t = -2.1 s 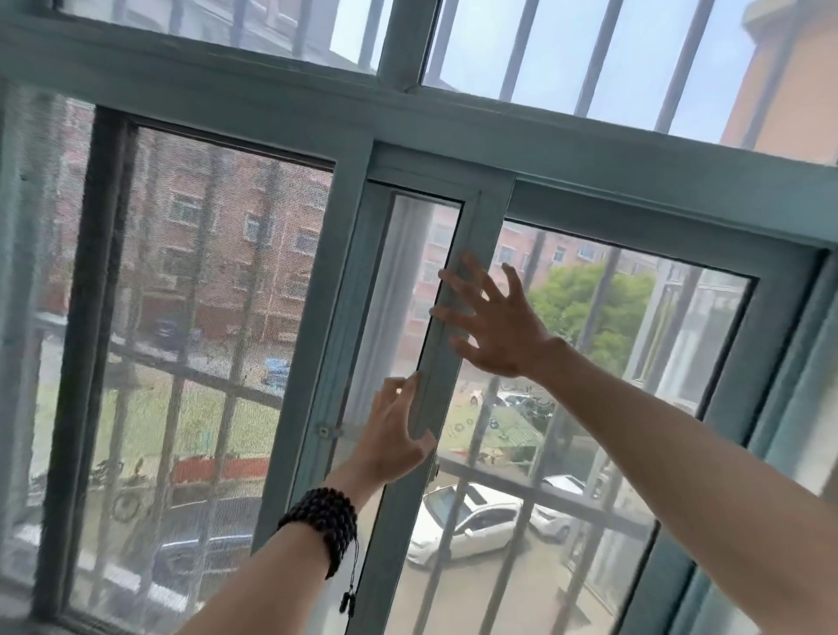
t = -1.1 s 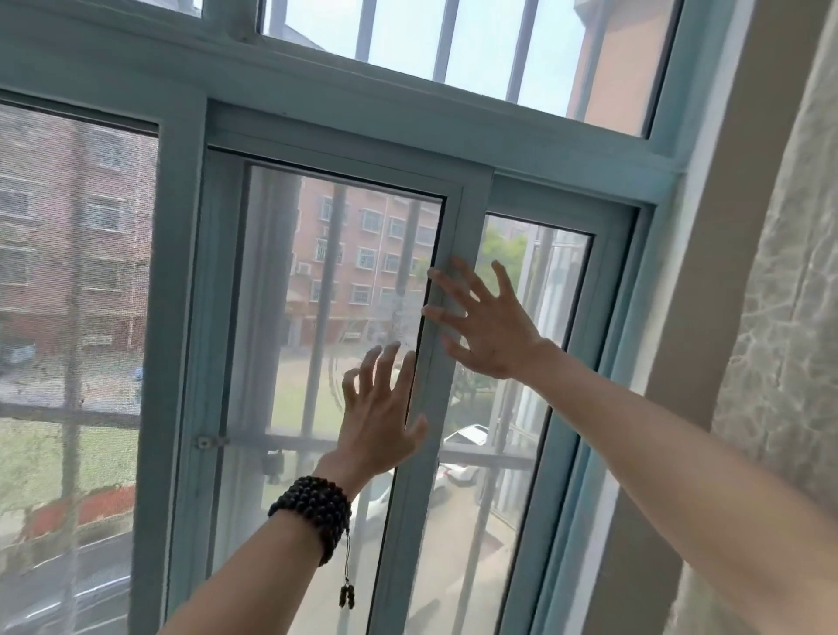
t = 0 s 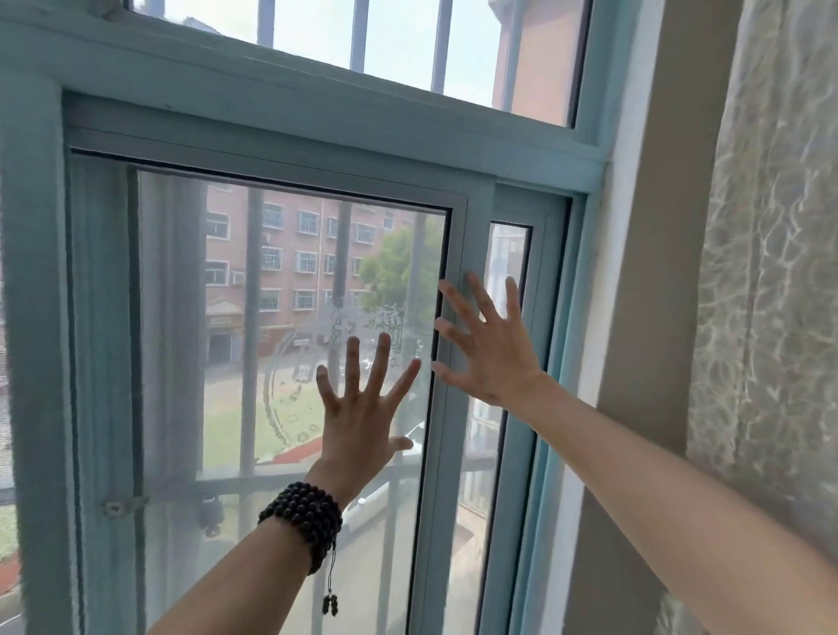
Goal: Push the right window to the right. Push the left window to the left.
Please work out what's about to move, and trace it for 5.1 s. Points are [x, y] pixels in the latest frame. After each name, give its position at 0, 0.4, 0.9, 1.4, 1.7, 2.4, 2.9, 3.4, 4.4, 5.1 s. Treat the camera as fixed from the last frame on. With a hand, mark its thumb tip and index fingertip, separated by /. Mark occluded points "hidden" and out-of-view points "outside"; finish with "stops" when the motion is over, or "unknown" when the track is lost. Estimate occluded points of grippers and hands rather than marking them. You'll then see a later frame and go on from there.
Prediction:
teal-framed sliding window sash: [275, 419] [274, 423] [286, 385] [278, 381] [315, 475] [315, 475] [315, 475] [315, 475] hidden hidden
left hand: [410, 452]/[409, 356] [439, 445]/[433, 355] [487, 441]/[480, 353] [465, 427]/[472, 355] [442, 413]/[446, 342] [305, 386]/[290, 303] [72, 423]/[18, 317] outside unknown
right hand: [430, 363]/[435, 314] [450, 362]/[454, 314] [500, 355]/[505, 314] [513, 353]/[518, 312] [501, 355]/[515, 304] [357, 361]/[378, 298] [153, 397]/[173, 315] outside unknown

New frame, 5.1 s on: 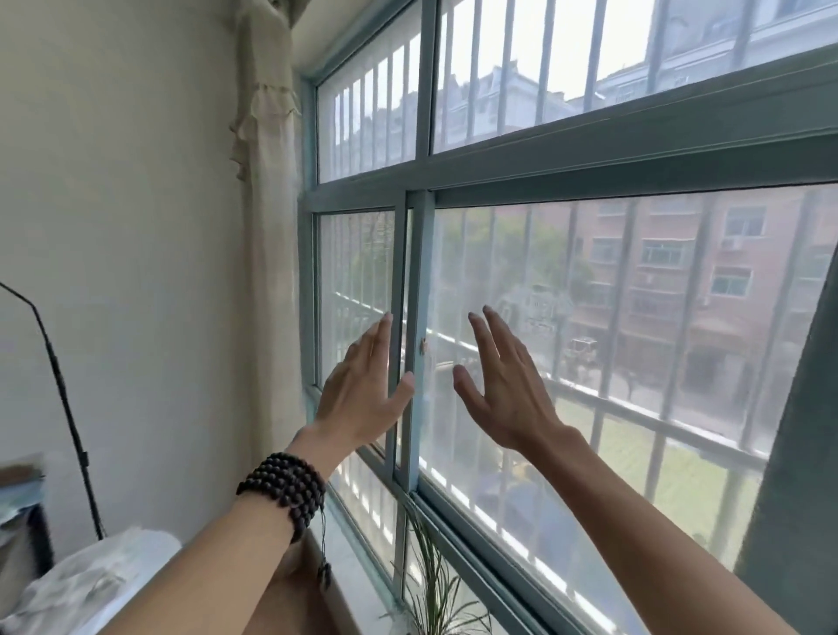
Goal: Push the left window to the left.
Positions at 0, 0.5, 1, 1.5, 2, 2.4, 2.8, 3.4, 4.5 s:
teal-framed sliding window sash: [360, 314] [360, 314] [360, 314] [360, 314] [360, 314] [360, 314] [360, 314] [368, 313] [443, 327]
left hand: [411, 369]/[385, 309] [386, 332]/[367, 289] [388, 320]/[376, 288] [408, 321]/[395, 293] [402, 309]/[392, 283] [412, 321]/[405, 294] [421, 326]/[409, 301] [420, 330]/[414, 303] [451, 330]/[447, 297]
right hand: [456, 365]/[474, 312] [414, 323]/[427, 288] [414, 311]/[421, 283] [424, 309]/[421, 283] [411, 298]/[409, 275] [410, 292]/[407, 275] [412, 293]/[408, 278] [413, 295]/[410, 279] [459, 307]/[461, 290]

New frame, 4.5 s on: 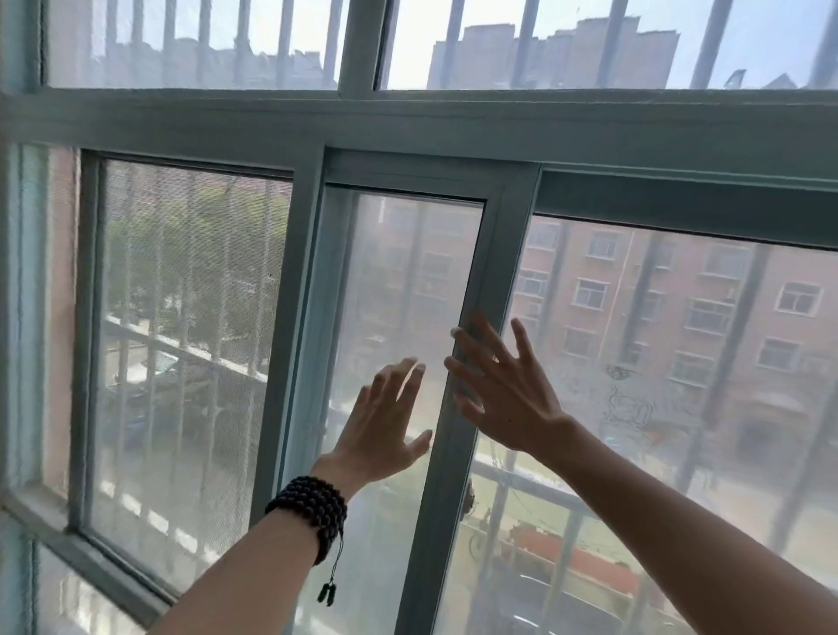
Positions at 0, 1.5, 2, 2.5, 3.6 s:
teal-framed sliding window sash: [373, 406] [487, 427] [507, 439] [582, 453] [691, 475]
left hand: [434, 437]/[421, 370] [687, 505]/[697, 383] [745, 526]/[754, 398] outside outside
right hand: [457, 394]/[452, 360] [715, 477]/[737, 424] [773, 495]/[797, 439] outside outside

